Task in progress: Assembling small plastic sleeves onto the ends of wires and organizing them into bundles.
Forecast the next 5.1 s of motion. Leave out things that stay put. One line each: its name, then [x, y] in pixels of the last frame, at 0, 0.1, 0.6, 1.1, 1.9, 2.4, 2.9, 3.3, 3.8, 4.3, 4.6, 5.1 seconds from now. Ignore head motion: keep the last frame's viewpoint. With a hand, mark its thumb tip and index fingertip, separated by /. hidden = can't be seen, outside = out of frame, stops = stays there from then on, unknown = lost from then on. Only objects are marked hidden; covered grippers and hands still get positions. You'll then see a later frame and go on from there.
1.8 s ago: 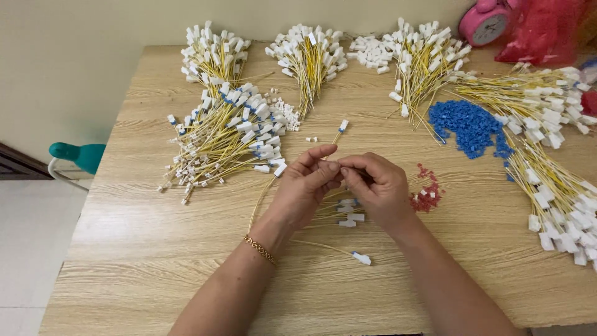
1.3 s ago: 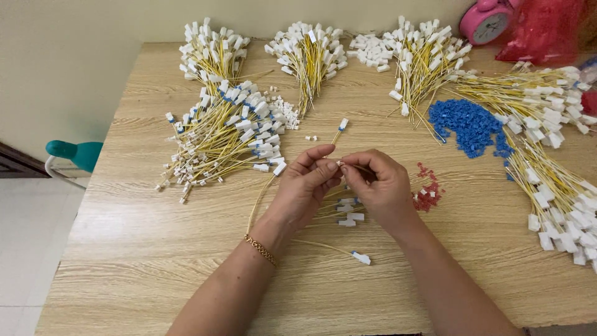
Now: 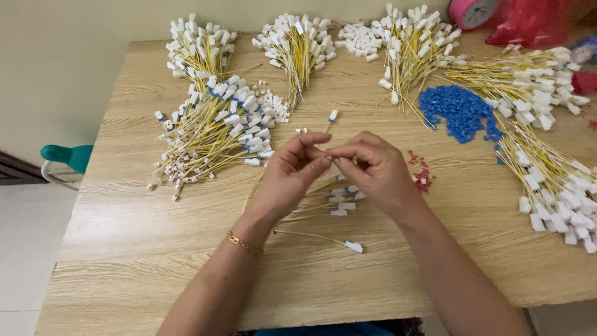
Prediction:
bundle of yellow wires with white and blue connectors: [322, 198] [322, 198] [322, 198] [322, 198] [322, 198] [322, 198] [322, 198] [322, 198] [322, 198] [322, 198] [322, 198] [301, 228]
yellow wire with white connector: [326, 132] [326, 132] [326, 132] [318, 135] [327, 140] [331, 140] [317, 152] [324, 152] [322, 155] [323, 158] [315, 156] hidden
left hand: [327, 161]/[329, 139] [322, 158]/[326, 141] [296, 176]/[291, 172] [308, 162]/[298, 161] [317, 156]/[315, 146] [314, 153]/[314, 153] [307, 149]/[306, 143] [312, 152]/[309, 139] [313, 156]/[311, 139] [316, 158]/[313, 135] [310, 154]/[311, 133] [236, 210]/[244, 199]
right hand: [338, 163]/[332, 154] [350, 156]/[347, 141] [396, 189]/[401, 184] [390, 187]/[399, 189] [385, 185]/[391, 182] [342, 166]/[347, 164] [330, 155]/[327, 147] [326, 154]/[326, 147] [322, 158]/[324, 153] [328, 161]/[324, 156] [320, 160]/[318, 152] [314, 242]/[310, 205]

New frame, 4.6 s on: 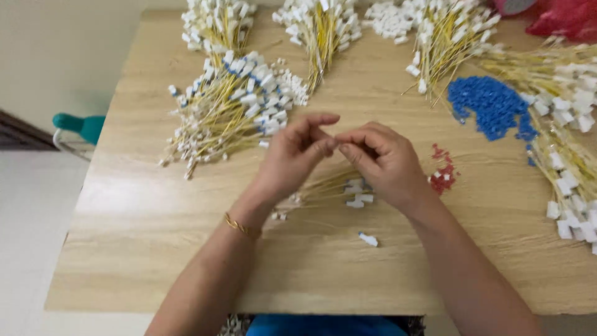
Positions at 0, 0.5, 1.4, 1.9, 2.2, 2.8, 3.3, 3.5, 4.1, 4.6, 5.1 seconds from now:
bundle of yellow wires with white and blue connectors: [325, 190] [324, 212] [352, 164] [321, 171] [291, 178] [273, 254] [207, 264] [207, 260] [221, 256] [252, 241] [259, 240]
small bunch of yellow wires with connectors: hidden hidden hidden hidden hidden hidden [245, 144] [253, 146] [278, 110] [349, 110] [354, 134]
left hand: [333, 142]/[335, 121] [253, 195]/[261, 184] [302, 217]/[294, 180] [338, 181]/[318, 158] [305, 158]/[323, 169] [274, 215]/[289, 227] [190, 225]/[208, 228] [189, 222]/[207, 226] [200, 217]/[218, 219] [233, 202]/[250, 208] [241, 202]/[259, 207]
right hand: [344, 150]/[342, 141] [328, 233]/[327, 196] [345, 166]/[336, 148] [306, 191]/[303, 180] [346, 164]/[349, 126] [261, 188]/[252, 177] [242, 179]/[228, 135] [246, 179]/[243, 145] [265, 103]/[266, 107] [341, 111]/[337, 93] [346, 127]/[338, 118]

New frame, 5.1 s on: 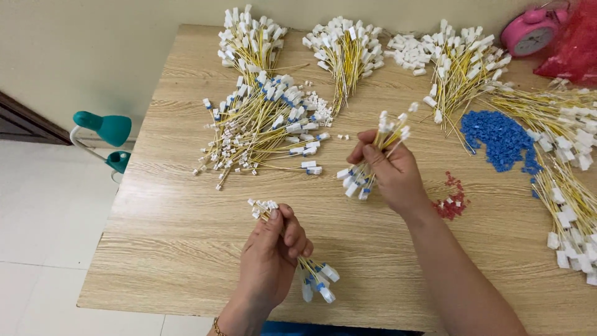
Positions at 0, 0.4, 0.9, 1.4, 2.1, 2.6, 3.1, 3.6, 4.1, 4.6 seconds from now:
bundle of yellow wires with white and blue connectors: [291, 246] [294, 246] [302, 217] [324, 190] [291, 251] [285, 253] [292, 257] [308, 250] [318, 246] [320, 249]
small bunch of yellow wires with connectors: [376, 154] [379, 152] [363, 158] [330, 180] hidden hidden hidden hidden hidden hidden
small bunch of yellow wires with connectors: hidden hidden hidden hidden [280, 144] [282, 143] [318, 95] [372, 125] [422, 123] [416, 141]
left hand: [273, 211]/[289, 215] [278, 209]/[294, 215] [320, 203]/[323, 182] [323, 184]/[332, 179] [277, 217]/[288, 221] [268, 219]/[280, 224] [277, 224]/[290, 225] [294, 217]/[307, 220] [305, 213]/[318, 216] [305, 214]/[318, 218]
right hand: [370, 147]/[361, 138] [382, 132]/[373, 130] [367, 136]/[352, 140] [327, 178]/[318, 147] [277, 177]/[271, 142] [282, 160]/[280, 152] [307, 97]/[302, 89] [374, 107]/[361, 101] [409, 110]/[401, 114] [415, 119]/[409, 115]

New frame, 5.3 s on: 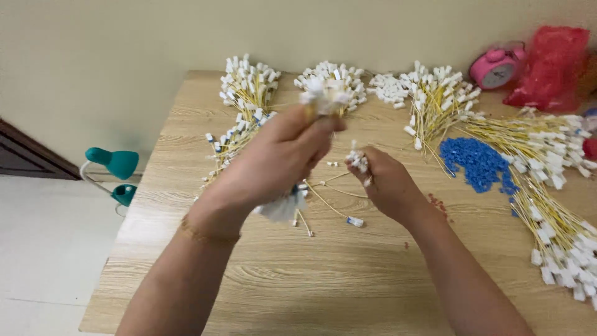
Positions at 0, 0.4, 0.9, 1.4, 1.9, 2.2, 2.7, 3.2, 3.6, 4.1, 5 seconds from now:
bundle of yellow wires with white and blue connectors: [300, 154] [297, 162] [309, 184] [304, 191] [334, 193] [331, 197] [307, 206] [266, 215] [240, 239] stops
small bunch of yellow wires with connectors: [361, 168] [355, 166] [337, 170] [358, 179] [353, 186] [335, 195] hidden hidden hidden hidden hidden
left hand: [329, 120]/[344, 135] [319, 128]/[330, 145] [320, 151]/[335, 159] [314, 164]/[326, 168] [351, 189]/[353, 168] [330, 174]/[341, 167] [293, 167]/[305, 174] [247, 174]/[265, 182] [223, 206]/[235, 209] stops
right hand: [354, 167]/[353, 159] [359, 168]/[360, 165] [343, 164]/[344, 169] [376, 153]/[357, 150] [349, 165]/[326, 152] [331, 192]/[333, 143] [337, 151]/[325, 128] [322, 159]/[315, 147] [337, 187]/[343, 189] [310, 198]/[328, 182] [324, 207]/[342, 216]

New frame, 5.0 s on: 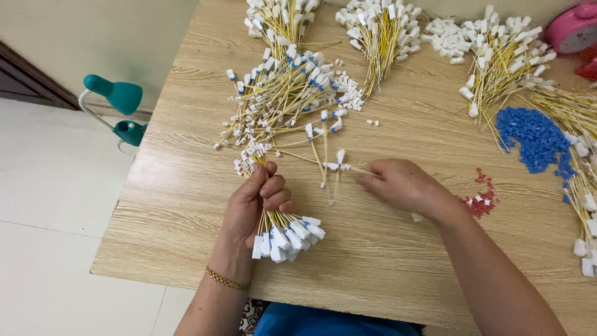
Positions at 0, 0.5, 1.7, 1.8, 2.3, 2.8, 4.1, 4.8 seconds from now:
bundle of yellow wires with white and blue connectors: [272, 203] [272, 206] [260, 206] [260, 206] [260, 206] [270, 204] [319, 160] [342, 168]
small bunch of yellow wires with connectors: [371, 175] [338, 190] [313, 141] [311, 142] [390, 106] [379, 147] [385, 164] [368, 167]
left hand: [254, 164]/[271, 170] [253, 165]/[270, 172] [238, 167]/[254, 171] [240, 167]/[256, 171] [239, 168]/[254, 171] [253, 165]/[269, 171] [345, 124]/[354, 146] [367, 140]/[365, 155]
right hand: [362, 177]/[380, 188] [333, 202]/[333, 187] [303, 153]/[298, 137] [306, 146]/[297, 139] [386, 105]/[375, 99] [383, 134]/[372, 125] [374, 165]/[360, 156] [363, 166]/[359, 164]

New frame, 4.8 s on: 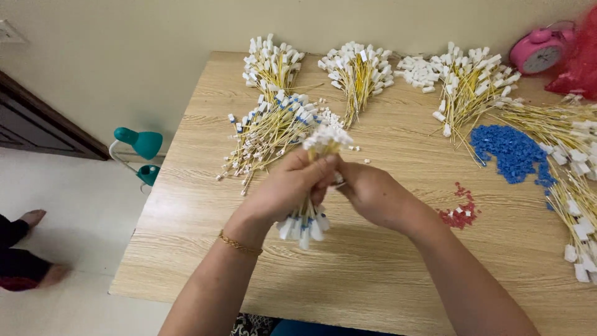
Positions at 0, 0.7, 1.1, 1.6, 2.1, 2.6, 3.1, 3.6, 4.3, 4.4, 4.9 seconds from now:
bundle of yellow wires with white and blue connectors: [313, 185] [311, 192] [318, 191] [233, 201] [239, 203] [246, 210] [273, 202] [286, 204] [337, 192] [334, 197] [321, 227]
small bunch of yellow wires with connectors: [342, 183] [360, 169] [336, 182] hidden hidden hidden hidden hidden hidden hidden hidden
small bunch of yellow wires with connectors: hidden hidden hidden hidden [271, 124] [353, 70] [358, 170] [348, 172] [350, 180] hidden hidden
left hand: [332, 159]/[333, 172] [326, 166]/[335, 167] [330, 186]/[337, 176] [213, 176]/[228, 172] [223, 177]/[236, 175] [230, 181]/[241, 180] [260, 174]/[271, 173] [280, 172]/[291, 174] [343, 186]/[349, 180] [341, 183]/[346, 166] [325, 197]/[335, 200]
right hand: [337, 183]/[335, 181] [353, 162]/[343, 158] [334, 176]/[327, 152] [297, 144]/[267, 121] [274, 130]/[272, 125] [351, 56]/[342, 58] [358, 160]/[353, 153] [344, 163]/[336, 161] [346, 165]/[333, 150] [346, 170]/[330, 152] [305, 179]/[296, 167]

